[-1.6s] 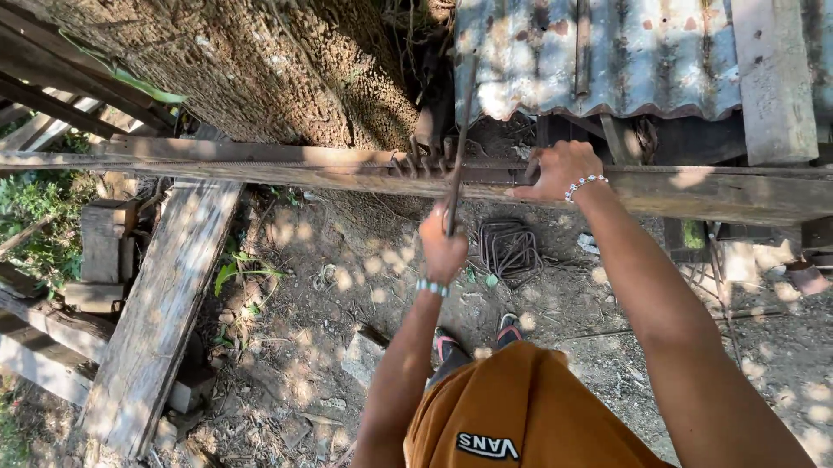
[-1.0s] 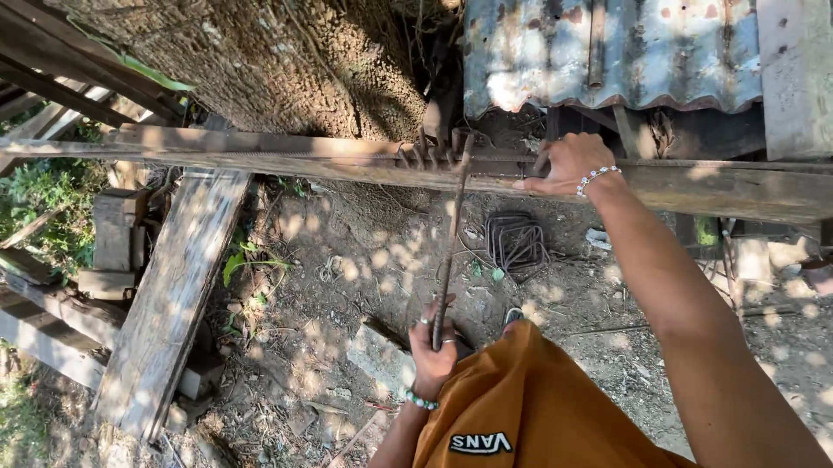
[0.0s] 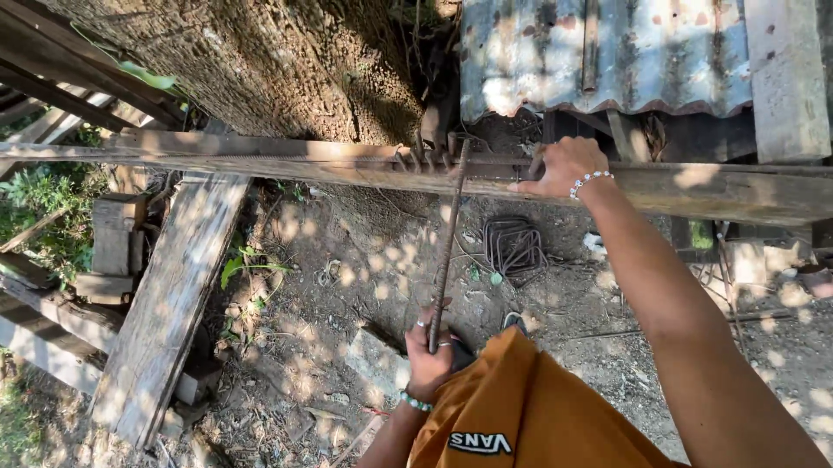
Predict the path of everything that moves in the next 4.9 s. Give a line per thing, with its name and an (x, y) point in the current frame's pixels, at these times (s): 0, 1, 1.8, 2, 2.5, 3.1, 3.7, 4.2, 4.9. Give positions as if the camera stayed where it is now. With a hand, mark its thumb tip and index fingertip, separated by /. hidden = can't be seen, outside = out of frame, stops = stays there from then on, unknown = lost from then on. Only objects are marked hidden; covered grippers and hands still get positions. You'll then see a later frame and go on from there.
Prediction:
hacksaw with rebar frame: (450, 244) (450, 200) (461, 188) (453, 223) (461, 134) (456, 210) (465, 184) (455, 191) (453, 240)
left hand: (441, 332)/(452, 301) (450, 291)/(462, 264) (459, 274)/(465, 270) (452, 308)/(454, 282) (457, 218)/(466, 190) (460, 290)/(463, 271) (467, 275)/(472, 268) (453, 279)/(460, 256) (453, 326)/(459, 300)

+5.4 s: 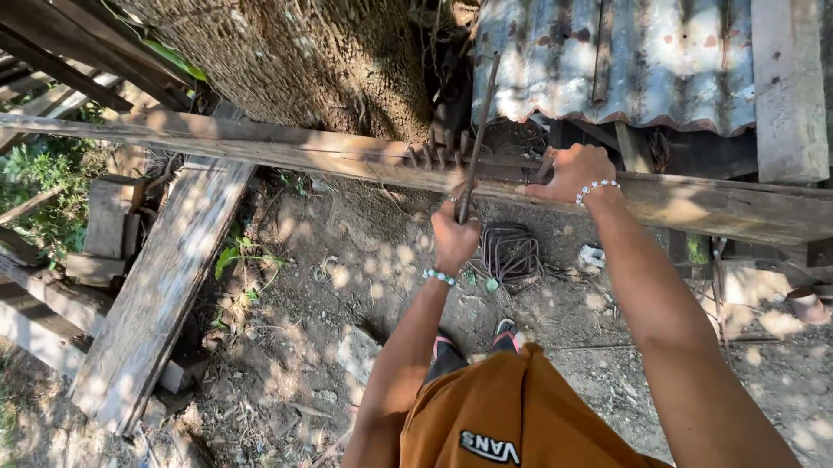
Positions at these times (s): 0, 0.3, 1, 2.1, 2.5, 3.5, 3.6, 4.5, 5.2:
hacksaw with rebar frame: (479, 138) (461, 222) (478, 136) (458, 229) (473, 152) (467, 178) (476, 142) (458, 202) (455, 222)
left hand: (473, 219)/(480, 213) (456, 308)/(460, 284) (467, 215)/(476, 197) (453, 310)/(458, 291) (466, 229)/(473, 227) (461, 257)/(463, 241) (471, 222)/(474, 205) (456, 271)/(459, 254) (455, 292)/(458, 272)

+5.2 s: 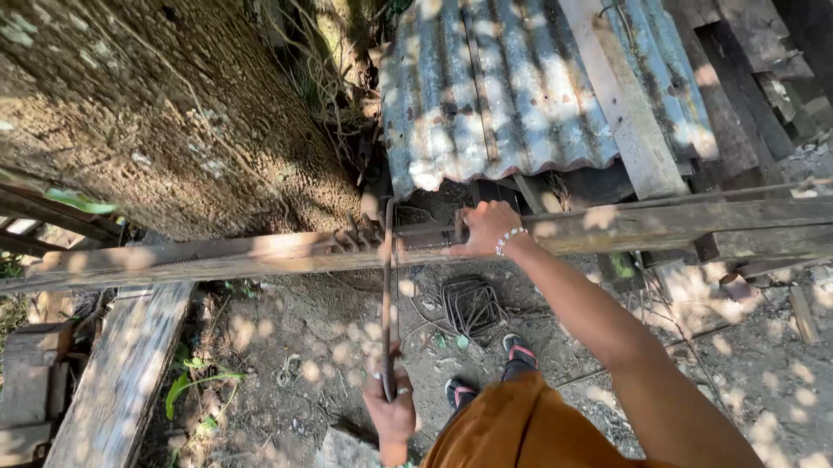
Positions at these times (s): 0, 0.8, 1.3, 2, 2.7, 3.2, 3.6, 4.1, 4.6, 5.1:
hacksaw with rebar frame: (388, 296) (388, 262) (386, 252) (387, 304) (389, 237) (386, 270) (392, 222) (386, 301) (387, 219) (392, 306)
left hand: (403, 367)/(401, 345) (399, 327)/(401, 309) (397, 322)/(402, 315) (400, 378)/(402, 351) (407, 301)/(403, 293) (400, 345)/(397, 322) (407, 290)/(405, 266) (401, 380)/(402, 352) (402, 286)/(402, 266) (406, 386)/(407, 358)

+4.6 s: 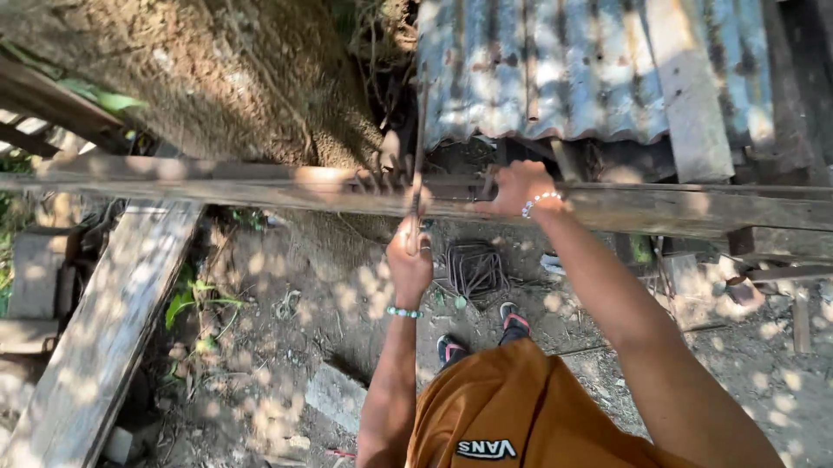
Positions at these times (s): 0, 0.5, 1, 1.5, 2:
hacksaw with rebar frame: (418, 168) (410, 258) (422, 168) (412, 253) (419, 165)
left hand: (424, 239)/(426, 218) (415, 337)/(420, 311) (421, 243)/(426, 234) (417, 329)/(420, 301) (427, 237)/(432, 214)

